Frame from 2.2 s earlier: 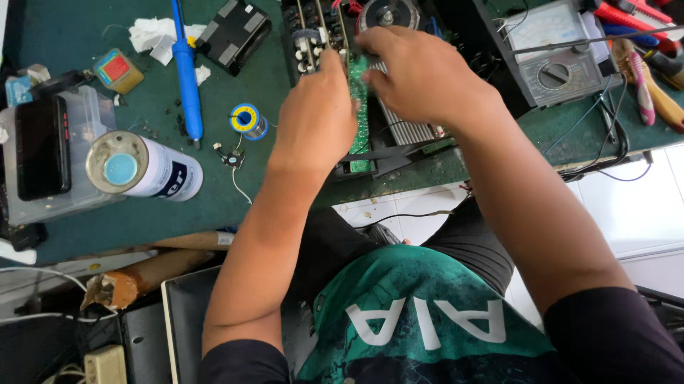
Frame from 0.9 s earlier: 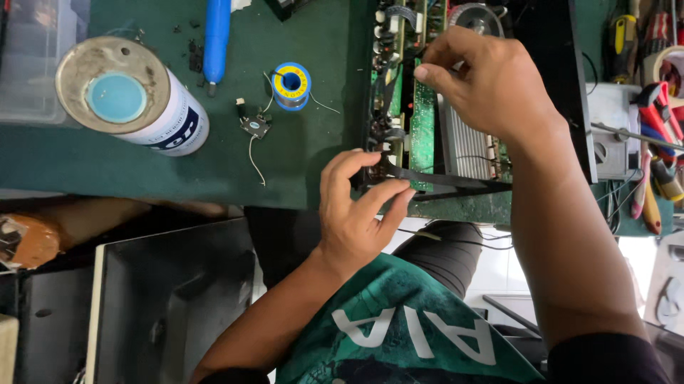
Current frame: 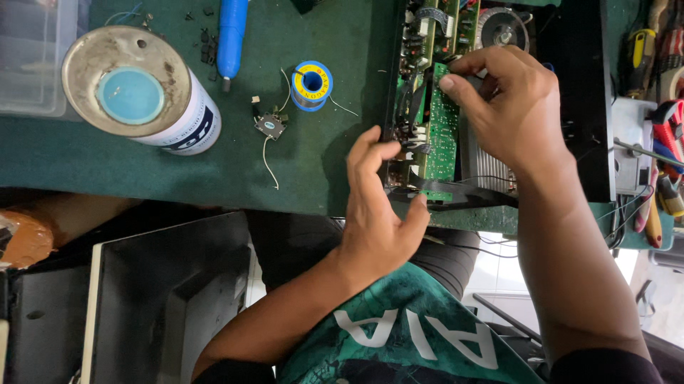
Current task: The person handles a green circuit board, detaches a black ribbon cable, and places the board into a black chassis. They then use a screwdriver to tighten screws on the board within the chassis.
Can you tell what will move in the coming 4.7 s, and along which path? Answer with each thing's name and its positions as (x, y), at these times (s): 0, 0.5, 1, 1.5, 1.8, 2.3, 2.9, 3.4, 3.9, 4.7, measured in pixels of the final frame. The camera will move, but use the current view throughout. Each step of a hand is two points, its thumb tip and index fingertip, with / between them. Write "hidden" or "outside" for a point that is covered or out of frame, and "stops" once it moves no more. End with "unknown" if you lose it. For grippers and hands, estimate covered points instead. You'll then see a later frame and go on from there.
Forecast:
green circuit board: (440, 133) (447, 136) (423, 130) (415, 122) (424, 115) (448, 129) (473, 124) (538, 140) (523, 146) (496, 139)
black ribbon cable: (460, 191) (460, 191) (460, 191) (460, 191) (460, 191) (479, 195) (527, 184) (529, 191) (537, 208) (497, 196)
left hand: (417, 204)/(394, 153) (433, 210)/(399, 123) (439, 114)/(385, 42) (427, 112)/(383, 52) (435, 106)/(413, 61) (406, 109)/(398, 67) (421, 109)/(421, 88) (519, 113)/(540, 79) (498, 121)/(509, 98) (484, 119)/(498, 87)
right hand: (447, 83)/(459, 80) (442, 110)/(461, 74) (430, 107)/(448, 75) (487, 254)/(482, 259) (452, 234)/(466, 201) (477, 227)/(476, 206) (510, 205)/(512, 195) (526, 208)/(514, 194) (546, 221)/(524, 219) (486, 230)/(511, 210)

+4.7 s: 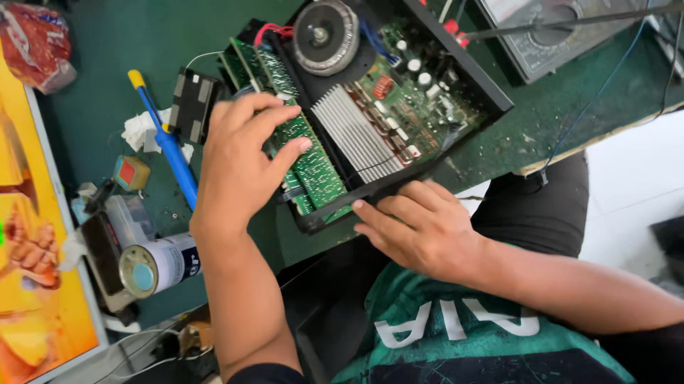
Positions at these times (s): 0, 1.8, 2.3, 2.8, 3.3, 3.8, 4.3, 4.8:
green circuit board: (312, 162) (309, 183) (300, 169) (310, 165) (314, 164) stops
black ribbon cable: (369, 192) (337, 202) (328, 218) (332, 212) stops
right hand: (360, 236)/(358, 213) (342, 207)/(332, 203) (341, 225)/(318, 215) (281, 163)/(274, 138) (284, 157)/(272, 125) (286, 158)/(272, 130) (286, 159)/(271, 130) (295, 155)/(277, 128)

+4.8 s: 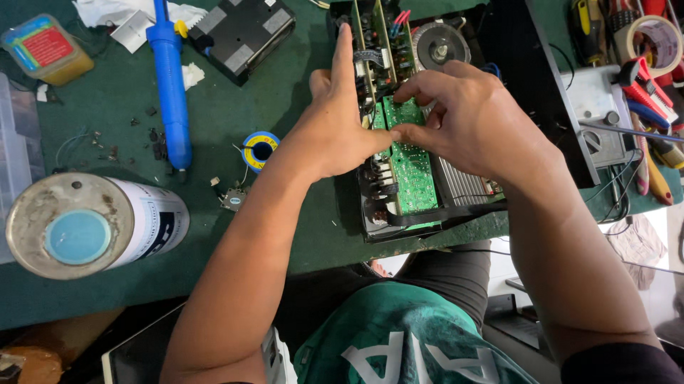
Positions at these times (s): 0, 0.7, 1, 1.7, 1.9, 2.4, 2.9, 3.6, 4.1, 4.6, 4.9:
green circuit board: (410, 162) (402, 158) (407, 158) (404, 157) (406, 156) (404, 154) (408, 156) (405, 143) stops
black ribbon cable: (440, 214) (440, 214) (448, 214) (441, 221) (442, 220) (440, 221) (465, 224) (482, 254) stops
blue and yellow solder spool: (261, 151) (261, 151) (261, 151) (261, 151) (261, 151) (261, 151) (261, 151) (272, 141) (272, 118) stops
blue desoldering pump: (169, 73) (169, 73) (169, 73) (169, 73) (169, 73) (169, 73) (169, 73) (169, 73) (169, 73) (166, 96) (168, 51)
left hand: (401, 139)/(339, 31) (392, 127)/(333, 32) (391, 128)/(336, 32) (391, 127)/(350, 43) (390, 132)/(357, 57) (391, 129)/(354, 55) (397, 100)/(330, 29) (278, 160)/(275, 123) (183, 186)/(95, 170) (131, 215)/outside (92, 233)/outside
right hand: (403, 143)/(401, 107) (431, 170)/(439, 154) (441, 231)/(448, 190) (433, 242)/(446, 198) (434, 242)/(448, 205) (438, 242)/(446, 211) (447, 254)/(459, 207) (482, 262)/(501, 257) (472, 273)/(484, 269) (202, 176)/(198, 166) (152, 141)/(166, 110)

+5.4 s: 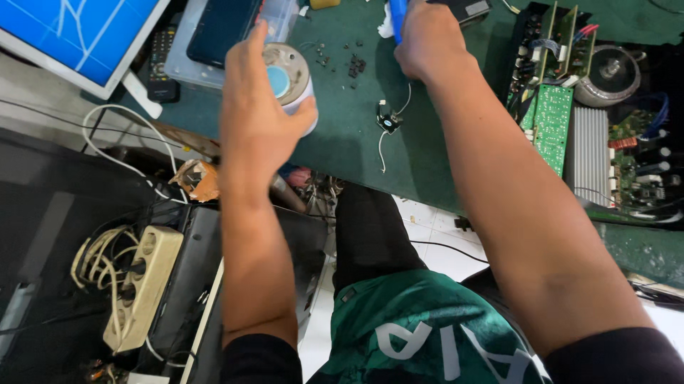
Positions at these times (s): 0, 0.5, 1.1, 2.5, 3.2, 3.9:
blue desoldering pump: (399, 16) (398, 4) outside stops
left hand: (309, 104)/(265, 34) (298, 113)/(280, 46) (382, 117)/(375, 85) (348, 43)/(347, 42) (356, 43)/(355, 42) (477, 42)/(484, 43)
right hand: (405, 56)/(414, 28) (355, 55)/(346, 53) (352, 52)/(347, 58) (364, 52)/(363, 58) (388, 41)/(384, 44) (517, 39)/(514, 33)

